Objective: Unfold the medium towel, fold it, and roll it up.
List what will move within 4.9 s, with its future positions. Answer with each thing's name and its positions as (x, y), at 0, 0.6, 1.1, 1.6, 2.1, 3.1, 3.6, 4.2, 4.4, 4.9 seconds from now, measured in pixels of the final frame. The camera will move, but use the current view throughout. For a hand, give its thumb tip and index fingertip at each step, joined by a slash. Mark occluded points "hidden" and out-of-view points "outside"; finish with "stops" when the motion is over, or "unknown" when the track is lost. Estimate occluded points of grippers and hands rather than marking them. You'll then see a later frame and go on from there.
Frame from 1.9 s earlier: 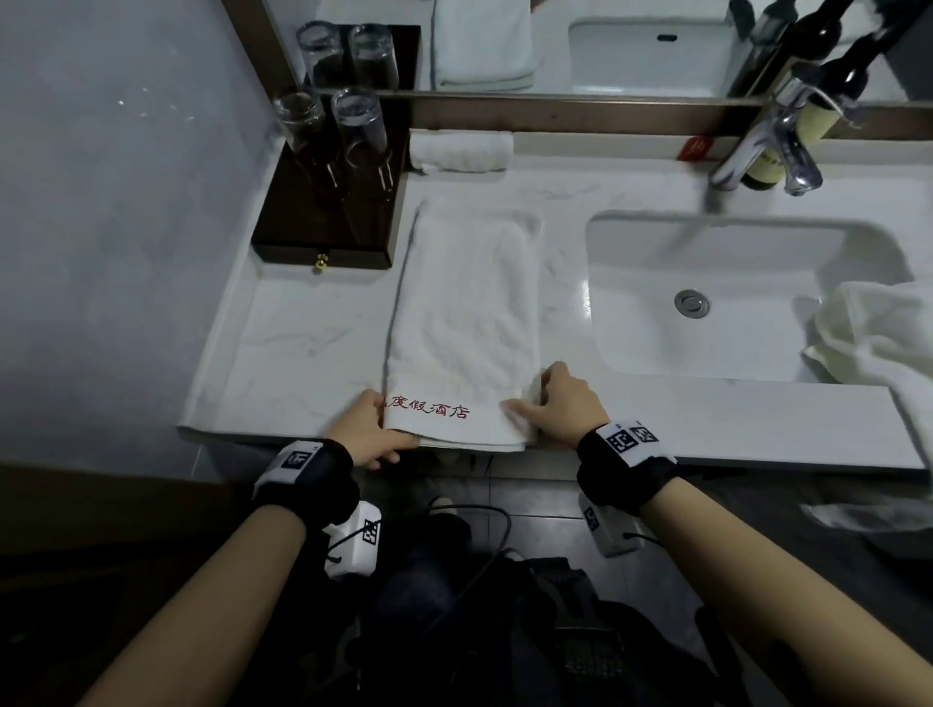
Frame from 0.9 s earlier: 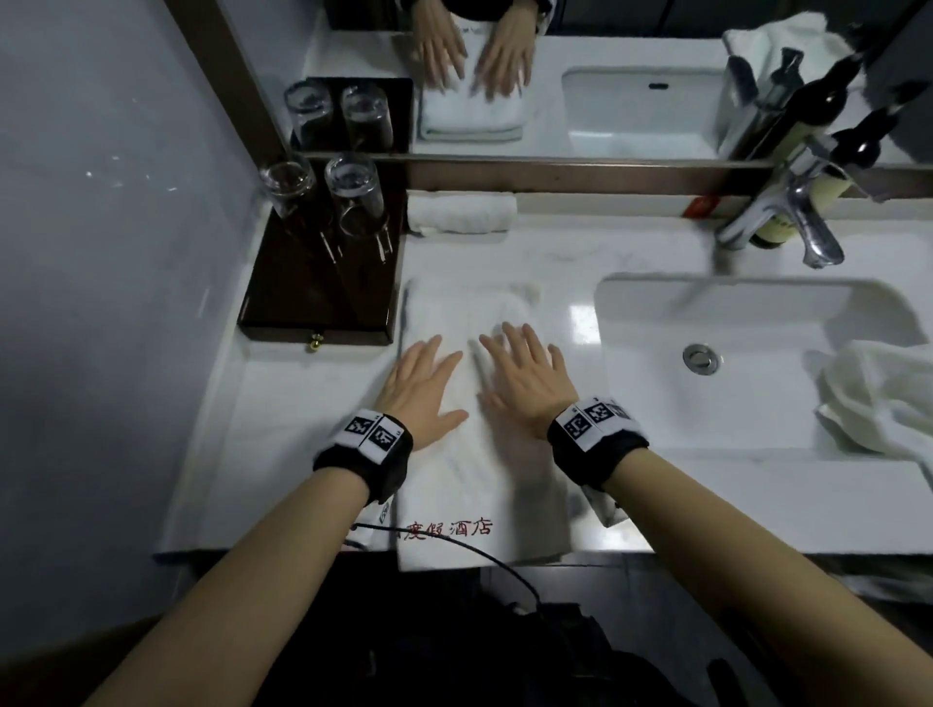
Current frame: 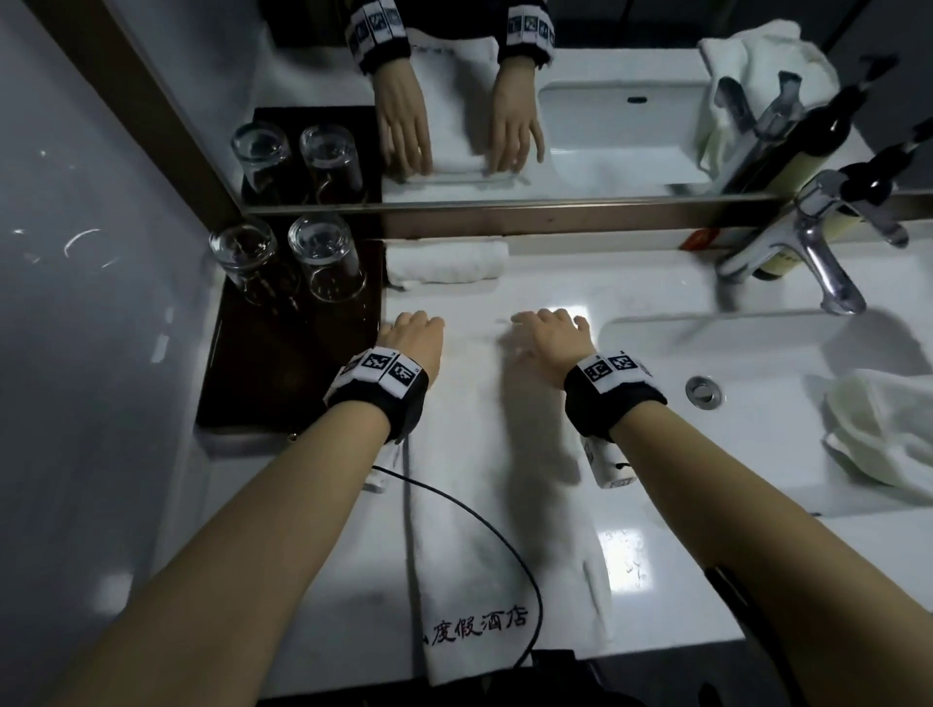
medium white towel with red lettering: (496, 488) (494, 463) (501, 468) (503, 467) (500, 469) (519, 495) (530, 511) (528, 505) (543, 507) (563, 505)
left hand: (421, 344)/(437, 322) (411, 312)/(419, 312) (469, 352)/(473, 307) (468, 464)/(453, 395) (484, 520)/(458, 447) (508, 688)/(496, 616) (497, 654)/(509, 623) (485, 640)/(491, 600) (489, 621)/(502, 592) (525, 597)/(519, 570)
right hand: (527, 348)/(521, 315) (526, 322)/(533, 315) (490, 376)/(479, 326) (501, 425)/(517, 362) (519, 499)/(541, 431) (604, 673)/(580, 612) (613, 680)/(595, 645) (611, 602)/(583, 573) (608, 588)/(600, 564) (625, 598)/(621, 570)

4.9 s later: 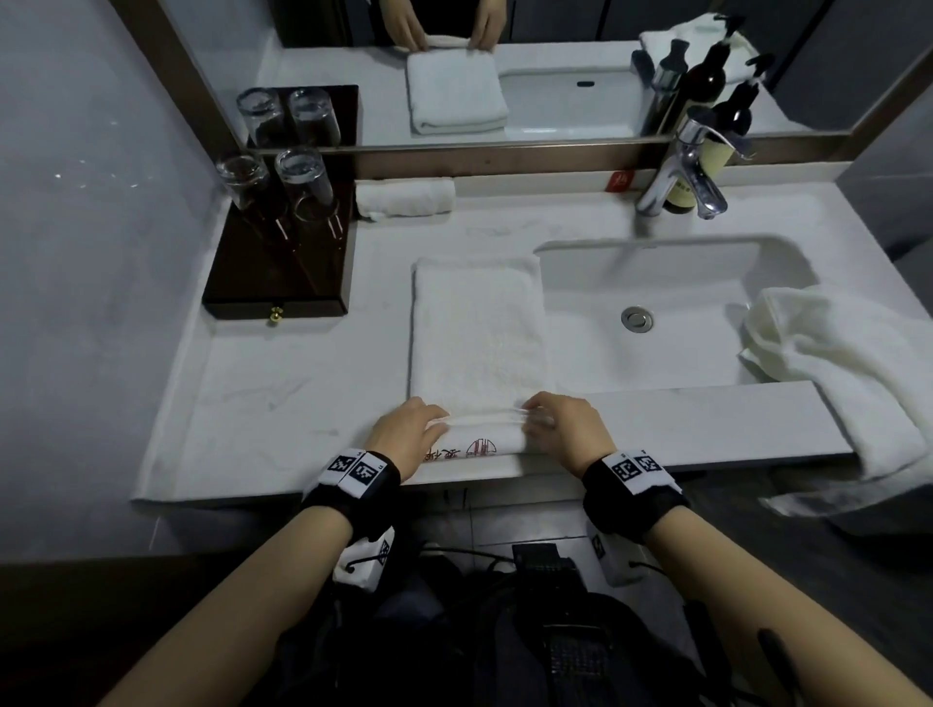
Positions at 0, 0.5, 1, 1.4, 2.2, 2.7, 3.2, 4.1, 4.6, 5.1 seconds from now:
medium white towel with red lettering: (478, 357) (474, 358) (476, 370) (476, 366) (473, 351) (469, 342) (470, 336) (467, 330) (467, 324) (465, 345)
left hand: (445, 423)/(446, 412) (442, 426)/(437, 427) (447, 461)/(444, 453) (459, 446)/(467, 434) (455, 411)/(439, 413) (432, 434)/(446, 421) (444, 393)/(464, 376) (449, 370)/(459, 351) (444, 378)/(451, 348) (443, 367)/(448, 345)
right hand: (525, 426)/(525, 410) (524, 418)/(529, 413) (529, 443)/(532, 433) (529, 434)/(535, 421) (522, 409)/(506, 393) (511, 387)/(512, 375) (529, 402)/(513, 392) (515, 386)/(499, 362) (508, 361)/(487, 334) (516, 369)/(499, 351)

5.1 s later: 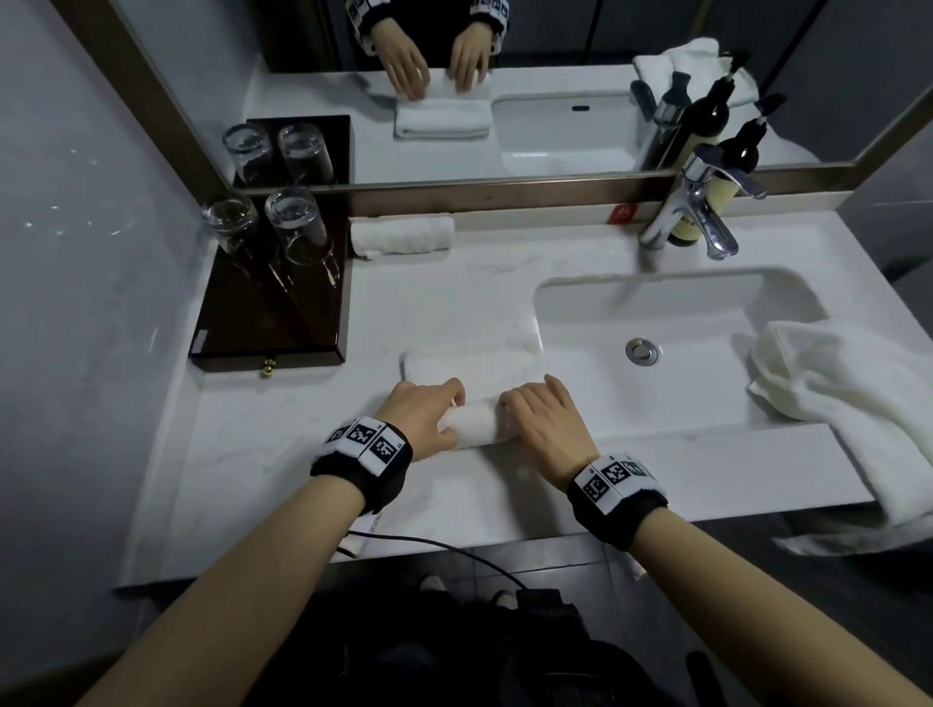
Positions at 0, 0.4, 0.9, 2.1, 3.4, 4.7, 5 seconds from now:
medium white towel with red lettering: (472, 399) (472, 384) (471, 370) (457, 325) (422, 256) (413, 256) (413, 256)
left hand: (450, 424)/(454, 400) (447, 430)/(460, 392) (443, 380)/(455, 341) (428, 320)/(448, 296) (388, 249)/(402, 248) (481, 342)/(502, 330) (557, 374)/(583, 373)
right hand: (527, 425)/(508, 405) (506, 392)/(499, 375) (516, 403)/(488, 351) (488, 325)/(473, 299) (439, 264)/(442, 235) (540, 340)/(530, 319) (663, 391)/(660, 364)

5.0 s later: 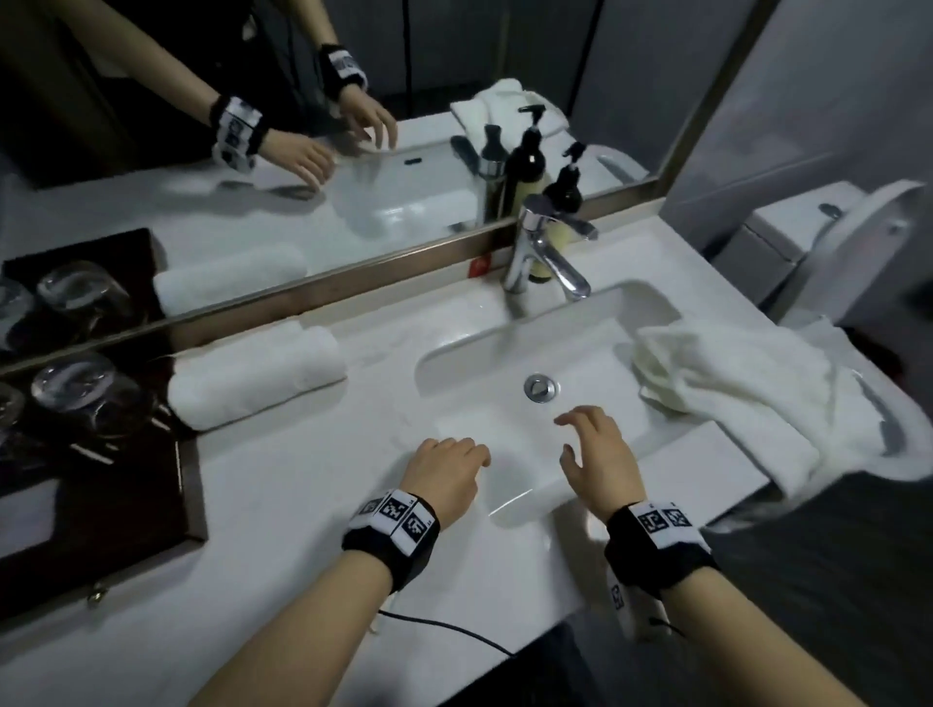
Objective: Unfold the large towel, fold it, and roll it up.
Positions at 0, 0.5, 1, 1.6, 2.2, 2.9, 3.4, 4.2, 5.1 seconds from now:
large white towel with red logo: (758, 394) (758, 394) (742, 400) (767, 404) (662, 422) (409, 455) (411, 579) (430, 575) (457, 628)
left hand: (462, 467)/(488, 454) (653, 447)/(671, 445) (737, 432)/(696, 407) (769, 390)/(774, 382) (642, 396)/(621, 385) (238, 508)/(211, 484) (267, 691)/(269, 680) (348, 523)/(315, 475) (348, 581)/(358, 545)
right hand: (568, 452)/(558, 423) (796, 460)/(793, 433) (816, 469)/(860, 451) (859, 437)/(853, 431) (731, 363)/(708, 363) (540, 338)/(519, 331) (554, 545)/(557, 518) (476, 448)/(466, 418) (446, 578)/(419, 549)

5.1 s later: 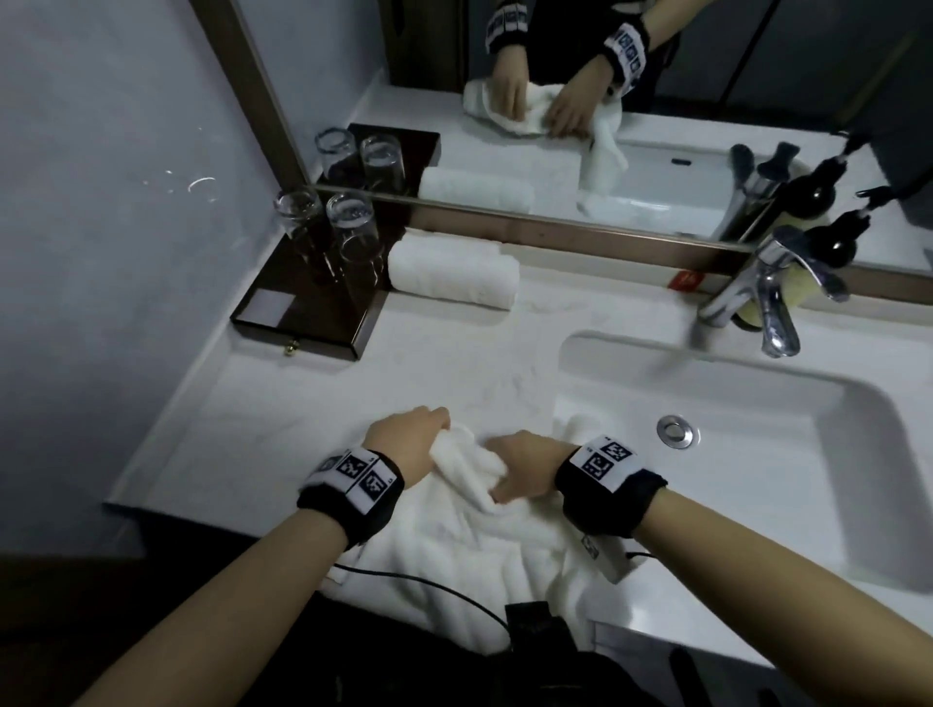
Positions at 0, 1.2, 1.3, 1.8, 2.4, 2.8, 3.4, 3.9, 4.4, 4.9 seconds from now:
large white towel with red logo: (474, 539) (434, 458) (434, 466) (460, 481) (496, 489) (502, 489) (492, 477) (497, 506) (504, 525) (500, 509)
left hand: (423, 444)/(443, 428) (359, 435)/(354, 409) (350, 422)/(341, 393) (281, 397)/(293, 380) (405, 617)/(393, 592) (355, 511)/(323, 463) (372, 464)/(348, 458) (261, 446)/(228, 443) (282, 523)/(252, 490) (412, 403)/(416, 379)
right hand: (489, 497)/(482, 465) (505, 500)/(537, 424) (531, 489)/(560, 426) (630, 520)/(651, 469) (660, 584)/(678, 570) (661, 611)/(672, 588) (662, 562)/(656, 546) (831, 627)/(832, 619) (783, 619)/(796, 599) (581, 470)/(579, 441)

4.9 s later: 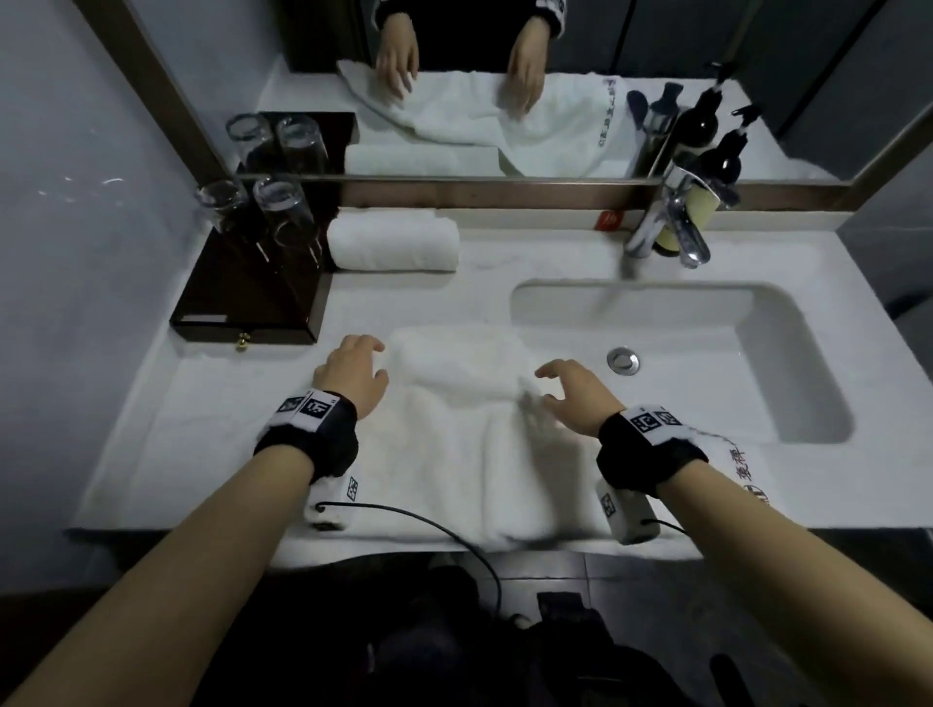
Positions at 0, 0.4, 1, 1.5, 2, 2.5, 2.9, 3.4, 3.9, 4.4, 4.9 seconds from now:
large white towel with red logo: (481, 449) (455, 444) (454, 438) (455, 429) (476, 432) (485, 447) (485, 439) (485, 437) (489, 441) (487, 443) (463, 437)
left hand: (379, 367)/(378, 344) (399, 356)/(396, 318) (383, 335)/(374, 314) (329, 322)/(338, 277) (313, 429)/(312, 386) (265, 548)/(248, 488) (259, 545)/(218, 525) (277, 539)/(254, 537) (328, 510)/(304, 501) (337, 500)/(322, 499) (405, 493)/(389, 447)
right hand: (547, 397)/(540, 374) (492, 355)/(478, 325) (494, 350)/(493, 338) (483, 370)/(472, 320) (573, 434)/(569, 396) (668, 532)/(664, 486) (732, 547)/(748, 503) (730, 524)/(737, 498) (731, 526)/(775, 501) (681, 502)/(705, 495) (523, 506)/(543, 435)

